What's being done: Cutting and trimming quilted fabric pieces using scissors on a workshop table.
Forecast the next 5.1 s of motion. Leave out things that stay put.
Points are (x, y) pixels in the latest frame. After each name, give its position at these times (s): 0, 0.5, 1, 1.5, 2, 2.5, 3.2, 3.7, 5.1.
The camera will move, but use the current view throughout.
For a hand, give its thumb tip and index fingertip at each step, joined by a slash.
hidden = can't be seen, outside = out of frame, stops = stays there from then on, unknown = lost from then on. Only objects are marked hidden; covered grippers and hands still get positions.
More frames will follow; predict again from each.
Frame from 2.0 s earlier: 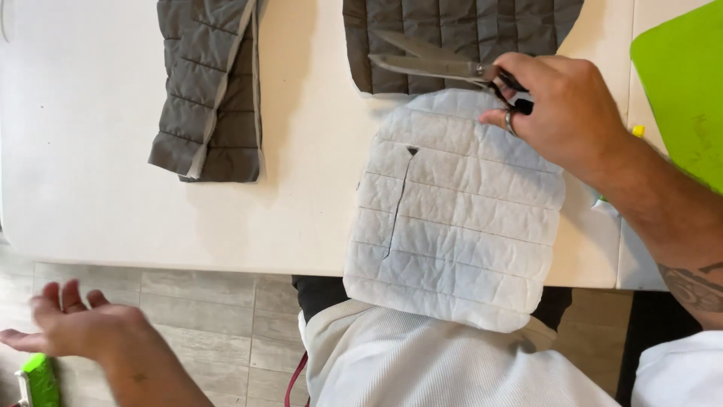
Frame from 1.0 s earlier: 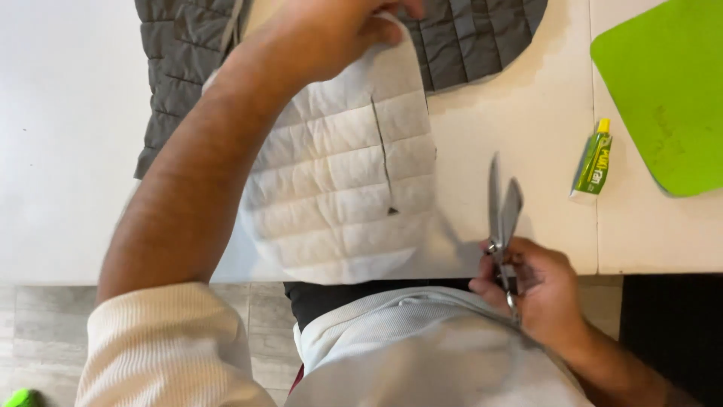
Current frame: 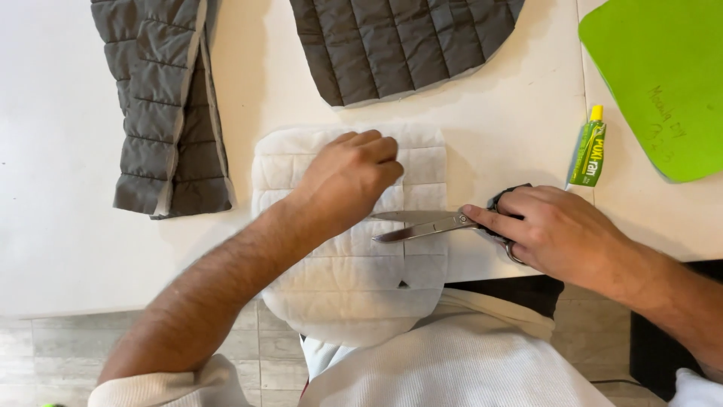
metal scissors with black handles: (458, 222) (458, 220) (457, 220) (457, 220) (459, 218) (460, 202) (495, 172) (497, 157) (473, 162)
white quilted fabric piece: (352, 234) (351, 232) (351, 230) (351, 230) (351, 230) (351, 227) (358, 229) (358, 229) (367, 230)
left hand: (370, 168)/(375, 184) (385, 152)/(393, 159) (381, 147)/(390, 160) (392, 156)/(392, 162) (383, 151)/(391, 164) (389, 146)/(394, 154) (383, 145)/(396, 154) (382, 140)/(397, 153) (406, 129)/(401, 144)
right hand: (507, 238)/(468, 208) (508, 238)/(467, 207) (502, 239)/(466, 207) (507, 239)/(467, 207) (510, 234)/(469, 204) (510, 220)/(471, 191) (558, 202)/(515, 163) (555, 186)/(514, 147) (511, 177)/(485, 152)

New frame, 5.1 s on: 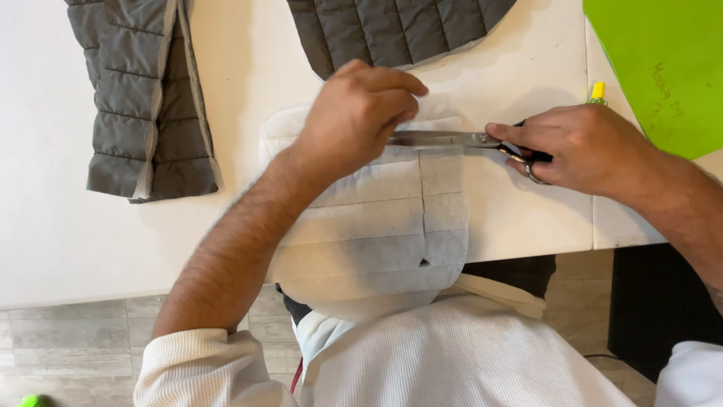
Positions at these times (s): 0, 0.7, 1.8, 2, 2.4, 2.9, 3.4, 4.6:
metal scissors with black handles: (474, 140) (554, 91) (507, 209) (483, 212) (479, 231) (476, 228) (474, 229) (543, 158)
white quilted fabric piece: (366, 210) (367, 205) (368, 205) (374, 209) (386, 226) (386, 222) (385, 223) (377, 219)
left hand: (408, 103)/(403, 119) (400, 175)/(426, 154) (385, 160)/(360, 144) (410, 155)/(384, 127) (392, 144)/(379, 161) (379, 141)/(382, 168) (378, 145)/(380, 169) (399, 176)/(391, 161)
right hand: (513, 155)/(487, 129) (555, 138)/(573, 84) (522, 253)/(499, 232) (498, 252)/(475, 229) (491, 270)/(471, 254) (487, 266)/(466, 251) (484, 265)/(466, 250) (592, 173)/(574, 143)

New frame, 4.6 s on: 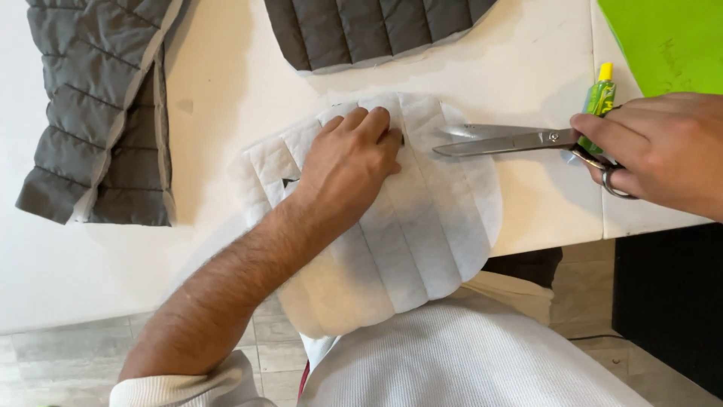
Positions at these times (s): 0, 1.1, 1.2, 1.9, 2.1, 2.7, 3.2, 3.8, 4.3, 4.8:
metal scissors with black handles: (544, 139) (515, 127) (512, 127) (511, 136) (516, 134) (511, 137) (563, 109) (496, 178) (506, 190) (487, 175)
white quilted fabric piece: (371, 213) (342, 189) (342, 190) (344, 190) (343, 190) (343, 190) (342, 191) (358, 184) (371, 209) (375, 218)
left hand: (392, 166)/(382, 149) (391, 133)/(381, 158) (391, 134)/(378, 159) (384, 131)/(376, 158) (387, 132)/(373, 160) (388, 132)/(376, 159) (389, 133)/(379, 154) (396, 118)/(399, 122) (400, 135)/(379, 139) (391, 141)/(386, 148)
right hand: (598, 153)/(578, 122) (591, 103)/(550, 87) (591, 102)/(548, 86) (578, 118)/(547, 102) (580, 108)/(555, 98) (576, 115)/(552, 103) (631, 138)/(604, 96) (560, 215)/(529, 166) (575, 220)/(543, 172) (547, 205)/(518, 157)

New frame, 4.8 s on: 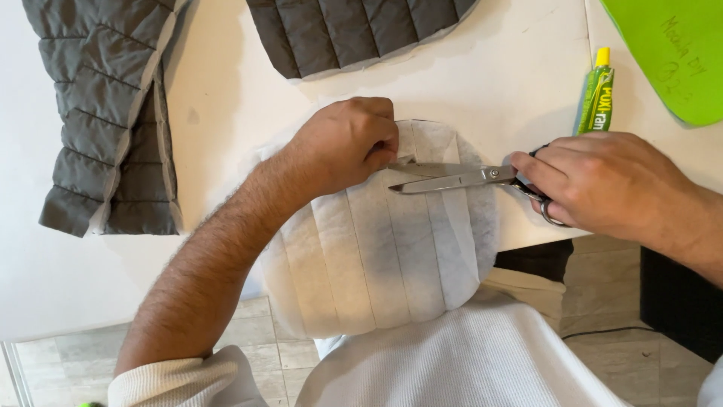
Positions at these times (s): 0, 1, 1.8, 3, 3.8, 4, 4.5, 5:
metal scissors with black handles: (488, 175) (469, 176) (460, 178) (433, 180) (408, 185) (403, 182) (404, 184) (483, 205)
white quilted fabric piece: (375, 226) (367, 230) (370, 232) (366, 235) stops
left hand: (386, 149)/(382, 157) (363, 156)/(355, 168) (359, 150)/(370, 152) (310, 152)/(331, 154) (303, 167)/(306, 181) (303, 167)/(313, 175) (296, 165)/(308, 166) (365, 158)/(358, 177)
right hand: (552, 202)/(518, 155) (535, 196)/(496, 153) (519, 195)/(490, 159) (494, 205)/(456, 160) (473, 196)/(432, 165) (465, 186)/(426, 160) (462, 191)/(425, 163) (551, 229)/(508, 186)

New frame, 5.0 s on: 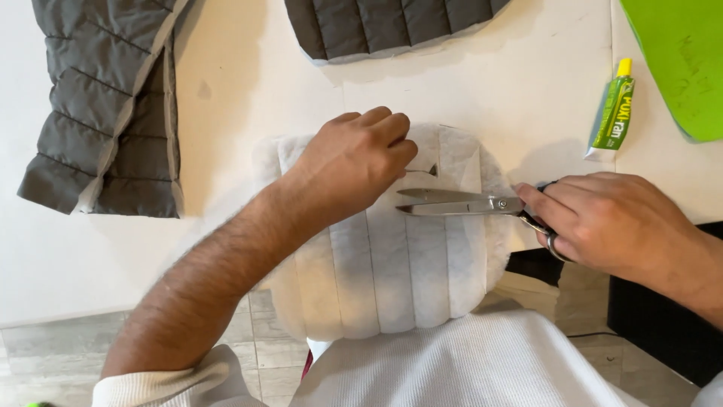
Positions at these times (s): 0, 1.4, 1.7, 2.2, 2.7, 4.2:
metal scissors with black handles: (495, 205) (514, 201) (511, 200) (511, 198) (530, 172) (506, 147)
white quilted fabric piece: (384, 231) (386, 226) (385, 226) (387, 224) (389, 222) (394, 218)
left hand: (390, 147)/(383, 166) (410, 146)/(399, 167) (417, 171)/(406, 162) (397, 137)/(408, 143) (416, 128)/(416, 136) (418, 125)/(421, 119)
right hand: (561, 231)/(523, 186) (575, 238)/(541, 185) (571, 236)/(540, 187) (572, 229)/(540, 183) (576, 186)/(562, 157) (537, 150)/(539, 122)

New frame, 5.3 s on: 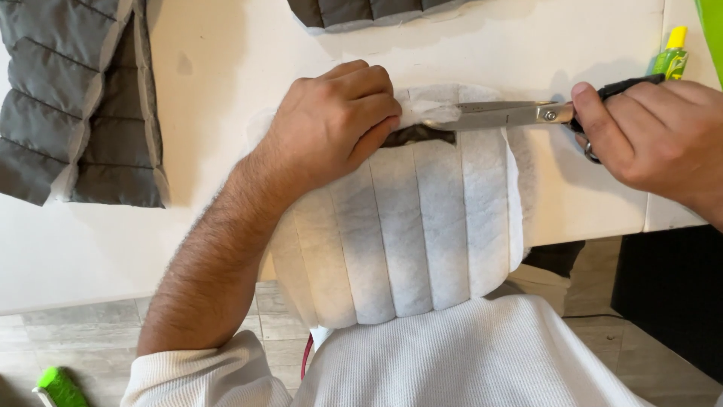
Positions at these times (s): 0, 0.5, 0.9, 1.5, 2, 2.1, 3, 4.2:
metal scissors with black handles: (542, 113) (530, 113) (523, 110) (513, 112) (510, 118) (512, 117) (518, 109) (507, 112)
white quilted fabric piece: (398, 208) (393, 207) (389, 208) (387, 206) (391, 207) (389, 207) (396, 201) (388, 196)
left hand: (397, 110)/(387, 117) (396, 111)/(385, 113) (394, 110)/(383, 110) (347, 111)/(348, 101) (334, 113)/(334, 123) (337, 113)/(340, 113) (367, 108)/(357, 115) (321, 109)/(340, 118)
right hand: (571, 115)/(584, 90) (566, 129)/(572, 80) (551, 136)/(563, 78) (539, 127)/(552, 82) (534, 122)/(545, 90) (533, 125)/(544, 89) (546, 120)/(553, 80) (530, 96)/(536, 85)

